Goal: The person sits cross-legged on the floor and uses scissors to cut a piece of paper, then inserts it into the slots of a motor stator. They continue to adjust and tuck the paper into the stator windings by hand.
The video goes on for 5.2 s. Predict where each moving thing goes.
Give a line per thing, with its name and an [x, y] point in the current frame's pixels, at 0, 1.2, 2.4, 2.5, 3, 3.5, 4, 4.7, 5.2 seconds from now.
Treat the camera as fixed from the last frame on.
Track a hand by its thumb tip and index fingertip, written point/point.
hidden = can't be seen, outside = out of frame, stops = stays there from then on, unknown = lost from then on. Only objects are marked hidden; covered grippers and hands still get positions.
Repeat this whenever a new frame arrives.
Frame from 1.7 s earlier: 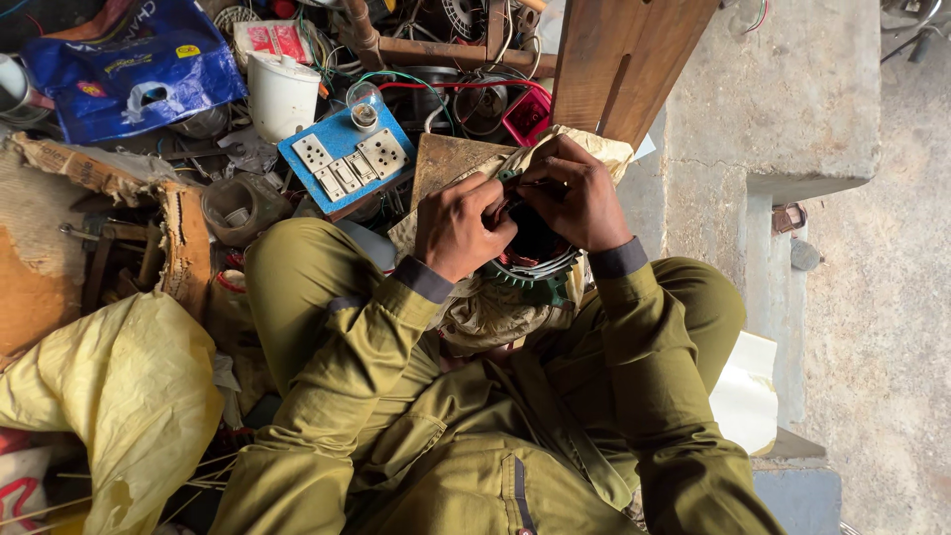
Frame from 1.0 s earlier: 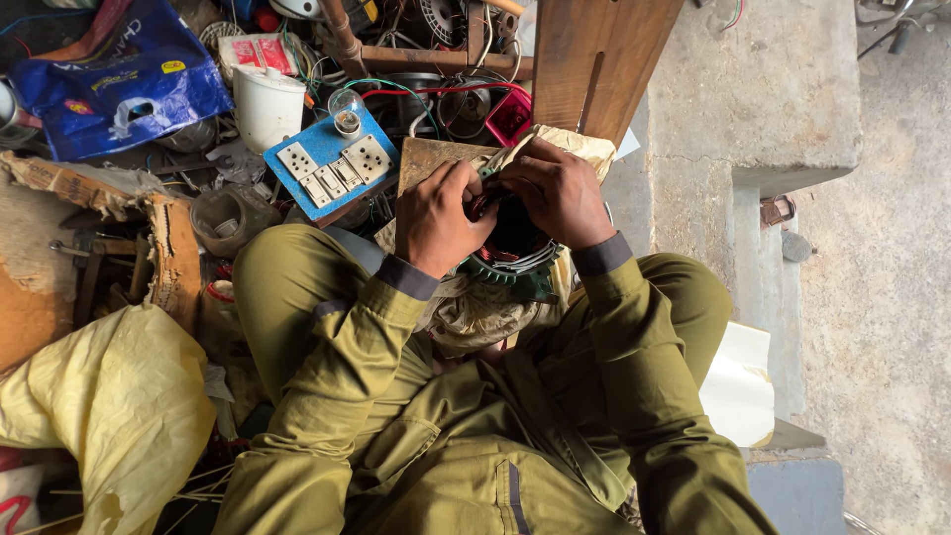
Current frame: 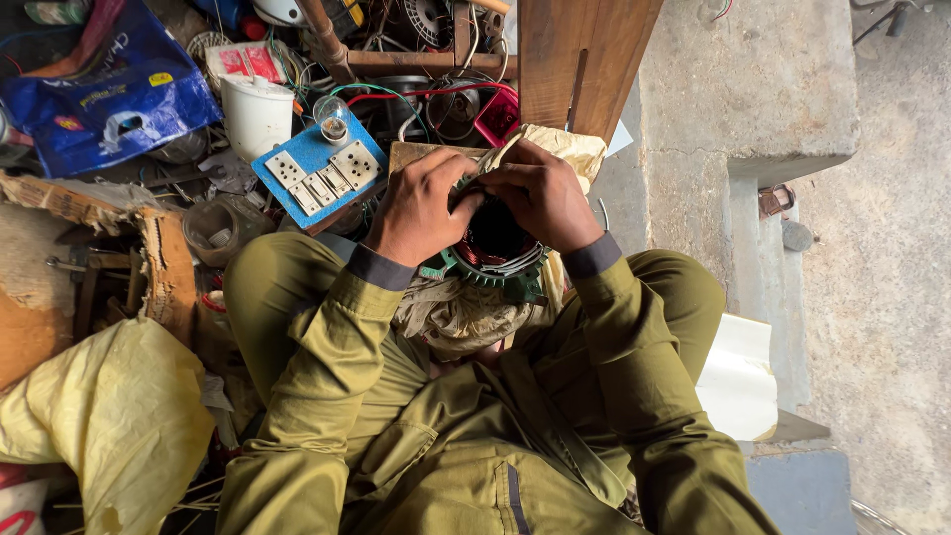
green motor stator with copper windings: [496, 239] [496, 238] [500, 233] [500, 233] [502, 230] [505, 239] [505, 238] [517, 237] [519, 239]
brown insulation paper strip: [481, 181] [491, 181] [532, 185] [531, 182] [521, 178] [542, 183] stops
left hand: [476, 192]/[468, 178] [483, 189]/[469, 184] [519, 180]/[521, 171] [519, 180]/[522, 172] [505, 185]/[499, 175] [523, 194]/[529, 174] [537, 185]/[537, 174] [547, 164]/[565, 171] [537, 180]/[547, 169]
right hand: [495, 189]/[487, 173] [508, 187]/[510, 182] [540, 198]/[543, 191] [539, 196]/[544, 188] [531, 182]/[541, 188] [539, 195]/[541, 182] [537, 197]/[548, 187] [543, 191]/[554, 181] [544, 190]/[551, 182]

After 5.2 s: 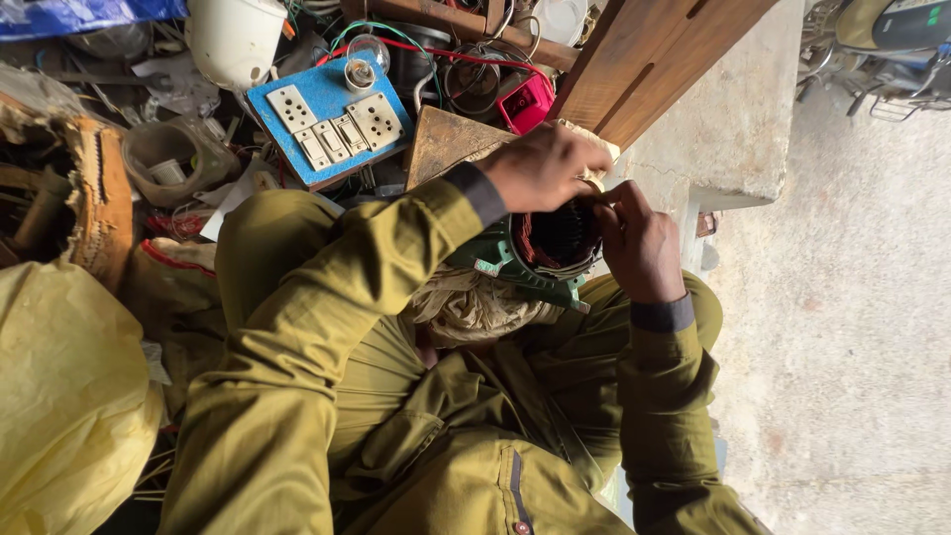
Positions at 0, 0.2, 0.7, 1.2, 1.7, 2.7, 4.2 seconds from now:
brown insulation paper strip: [597, 195] [582, 190] [602, 212] [604, 211] [593, 196] [598, 211] [566, 189]
left hand: [580, 187]/[594, 179] [566, 197]/[563, 174] [602, 211]/[600, 201] [599, 211]/[602, 204] [564, 182]/[612, 172] [572, 194]/[594, 189] [540, 190]/[532, 177]
right hand: [600, 203]/[608, 198] [597, 198]/[602, 200] [607, 227]/[613, 230] [601, 224]/[609, 232] [598, 209]/[604, 206] [605, 224]/[614, 215] [581, 187]/[592, 201]

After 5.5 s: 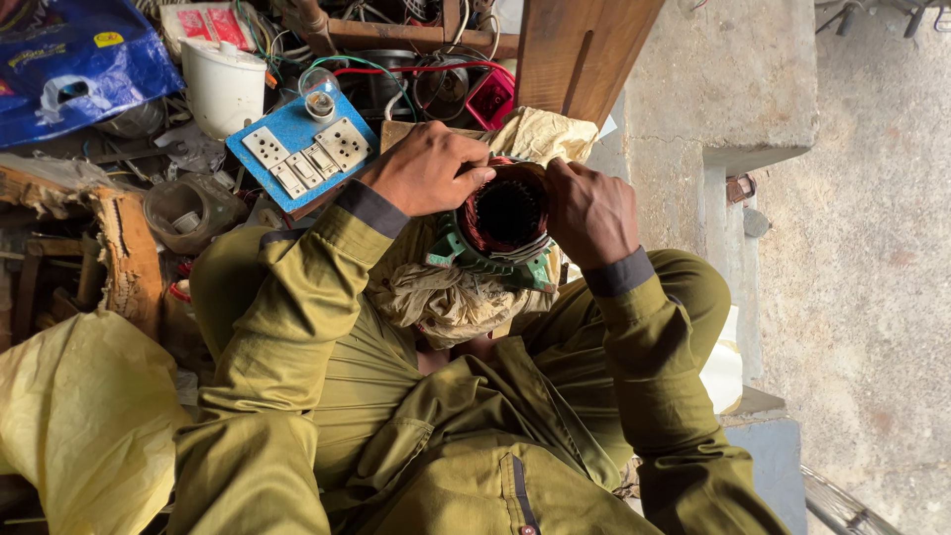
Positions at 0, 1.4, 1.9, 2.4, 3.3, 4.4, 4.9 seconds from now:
brown insulation paper strip: [519, 169] [495, 165] [485, 170] [484, 178] [487, 174] [482, 168] [478, 168]
left hand: [492, 173]/[472, 171] [472, 179]/[451, 179] [469, 185]/[460, 181] [474, 187]/[454, 183] [471, 190]/[449, 196] [457, 179]/[442, 178] [462, 186]/[449, 180]
right hand: [536, 177]/[558, 191] [522, 181]/[532, 179] [510, 178]/[505, 167] [509, 184]/[504, 173] [506, 178]/[496, 163] [511, 172]/[522, 163] [502, 168]/[501, 156]

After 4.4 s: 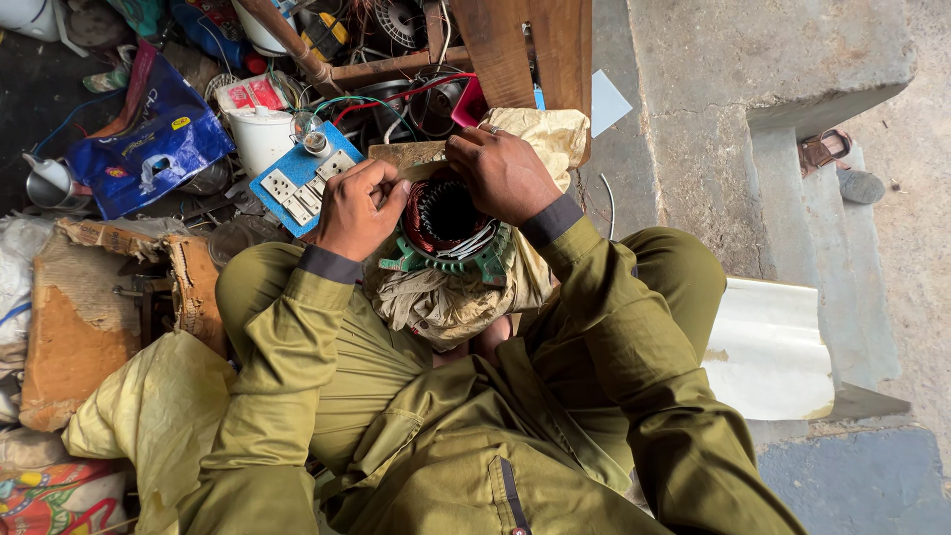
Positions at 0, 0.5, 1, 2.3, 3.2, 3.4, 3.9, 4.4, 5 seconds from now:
brown insulation paper strip: [423, 171] [421, 172] [423, 172] [433, 172] [464, 162] [466, 159] [461, 154] [455, 161] [431, 168]
left hand: [406, 184]/[393, 186] [406, 190]/[395, 186] [410, 186]/[398, 186] [410, 194]/[396, 191] [449, 166]/[436, 157] [457, 163]/[445, 157] [456, 162]/[447, 151] [440, 164]/[431, 158] [423, 178]/[416, 172]
right hand: [447, 170]/[457, 160] [443, 167]/[443, 157] [446, 172]/[441, 162] [451, 180]/[446, 154] [482, 183]/[488, 170] [472, 171]/[469, 154] [466, 160]/[470, 157] [466, 160]/[472, 159] [447, 167]/[443, 153]

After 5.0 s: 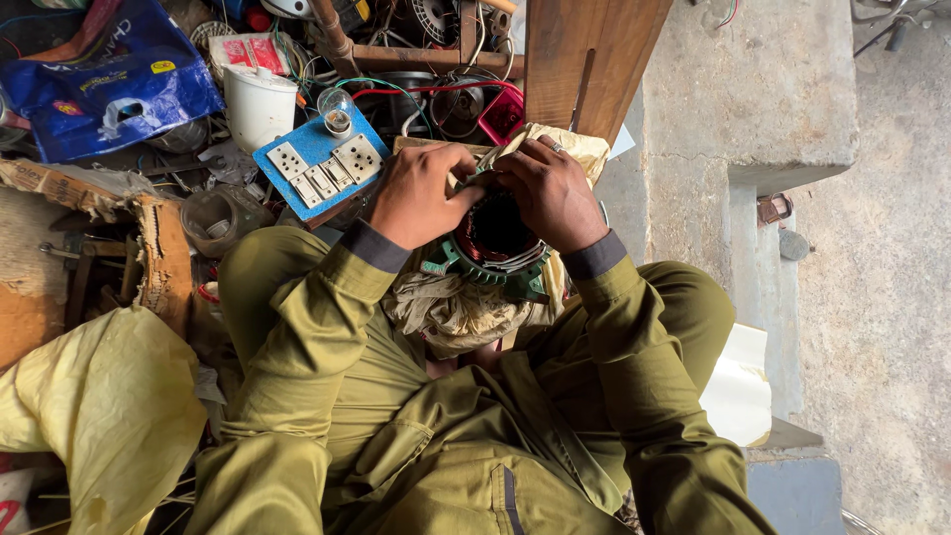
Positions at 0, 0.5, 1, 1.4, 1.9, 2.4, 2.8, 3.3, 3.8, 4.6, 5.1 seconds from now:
brown insulation paper strip: [483, 178] [496, 180] [507, 179] [513, 179] [525, 180] [553, 190] [550, 191] [549, 190] [539, 184] [497, 202] [504, 191]
crumpled cream cloth: [456, 312] [456, 312] [456, 312] [456, 312] [456, 312] [456, 312] [456, 312] [456, 312] [456, 312] [448, 203] [448, 175]
left hand: [472, 187]/[466, 180] [484, 184]/[475, 175] [497, 182]/[485, 178] [489, 184]/[468, 178] [500, 186]/[489, 169] [544, 188]/[545, 175] [543, 191]/[546, 181] [548, 193]/[550, 187] [520, 206]/[539, 162] [439, 237]/[456, 212] [493, 194]/[486, 185]
right hand: [502, 182]/[499, 167] [509, 185]/[507, 165] [523, 181]/[528, 177] [530, 182]/[537, 174] [547, 198]/[555, 170] [554, 203]/[567, 196] [553, 199]/[568, 204] [551, 198]/[561, 205] [559, 207]/[579, 203] [603, 154]/[560, 164] [506, 230]/[525, 204]

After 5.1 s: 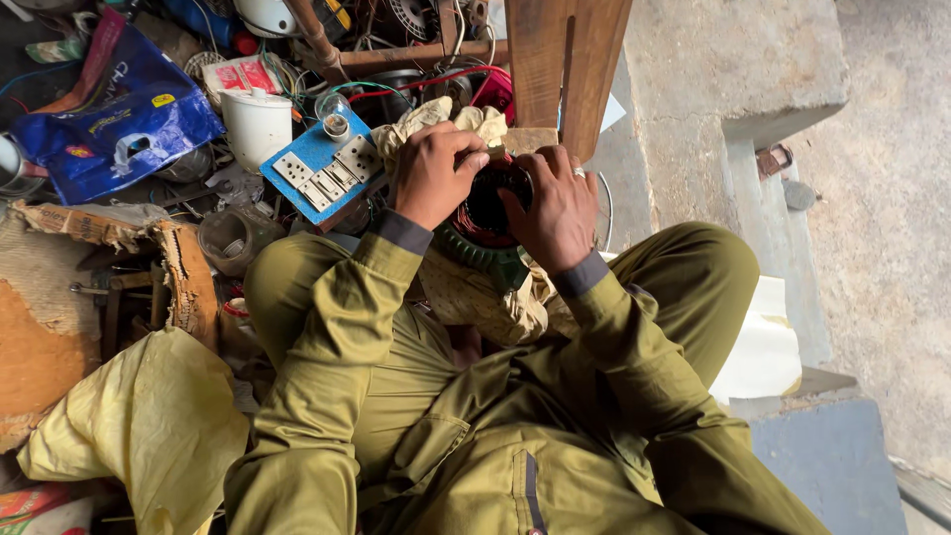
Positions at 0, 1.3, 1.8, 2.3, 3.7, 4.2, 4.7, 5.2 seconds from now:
green motor stator with copper windings: [490, 215] [495, 179] [500, 161] [497, 165] [500, 166] [499, 170] [494, 171] [490, 177]
left hand: [485, 160]/[477, 152] [483, 153]/[478, 146] [480, 165]/[484, 144] [476, 162]/[473, 151] [480, 163]/[478, 152] [478, 171]/[480, 159] [478, 175]/[479, 145] [468, 176]/[479, 148]
right hand: [502, 192]/[517, 164] [517, 194]/[508, 160] [514, 193]/[508, 160] [510, 195]/[505, 165] [508, 206]/[499, 167] [506, 202]/[501, 167] [498, 174]/[498, 146] [503, 187]/[494, 156]

